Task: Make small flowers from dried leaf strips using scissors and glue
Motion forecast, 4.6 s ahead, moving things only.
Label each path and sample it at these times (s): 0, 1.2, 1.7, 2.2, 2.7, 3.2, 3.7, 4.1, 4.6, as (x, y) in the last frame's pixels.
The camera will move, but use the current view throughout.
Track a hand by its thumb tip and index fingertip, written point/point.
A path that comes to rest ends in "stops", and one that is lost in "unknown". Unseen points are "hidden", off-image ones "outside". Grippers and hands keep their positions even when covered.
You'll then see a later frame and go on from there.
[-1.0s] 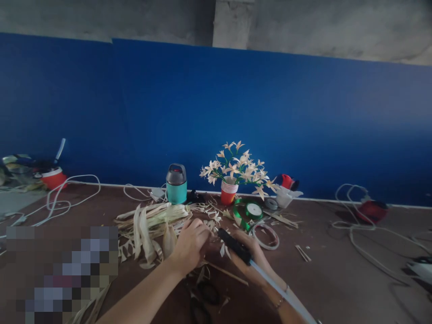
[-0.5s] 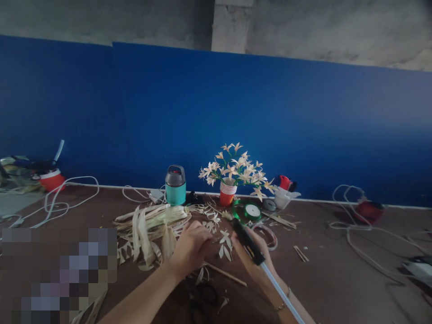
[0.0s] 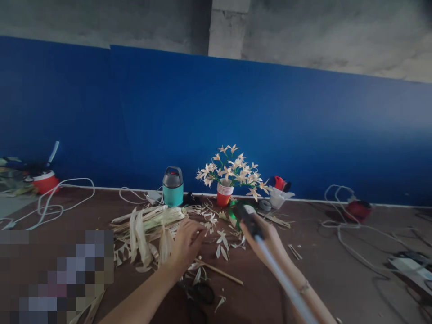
black hot glue gun: (248, 221) (263, 248) stops
thin flower stem with small bud: hidden (204, 234) (211, 237) stops
left hand: (204, 230)/(205, 236) (210, 234)/(211, 241) (211, 240)/(213, 246) (213, 240)/(215, 247) (211, 241)/(214, 246) (211, 241)/(215, 247) (212, 241)/(215, 246) (214, 241)/(216, 246) (219, 238)/(219, 247)
right hand: (243, 236)/(243, 237) (229, 242)/(226, 244) (219, 232)/(220, 237) (220, 231)/(222, 237) (220, 230)/(223, 239) (220, 231)/(223, 240) (220, 232)/(222, 237) (224, 229)/(223, 231) (226, 229)/(226, 238)

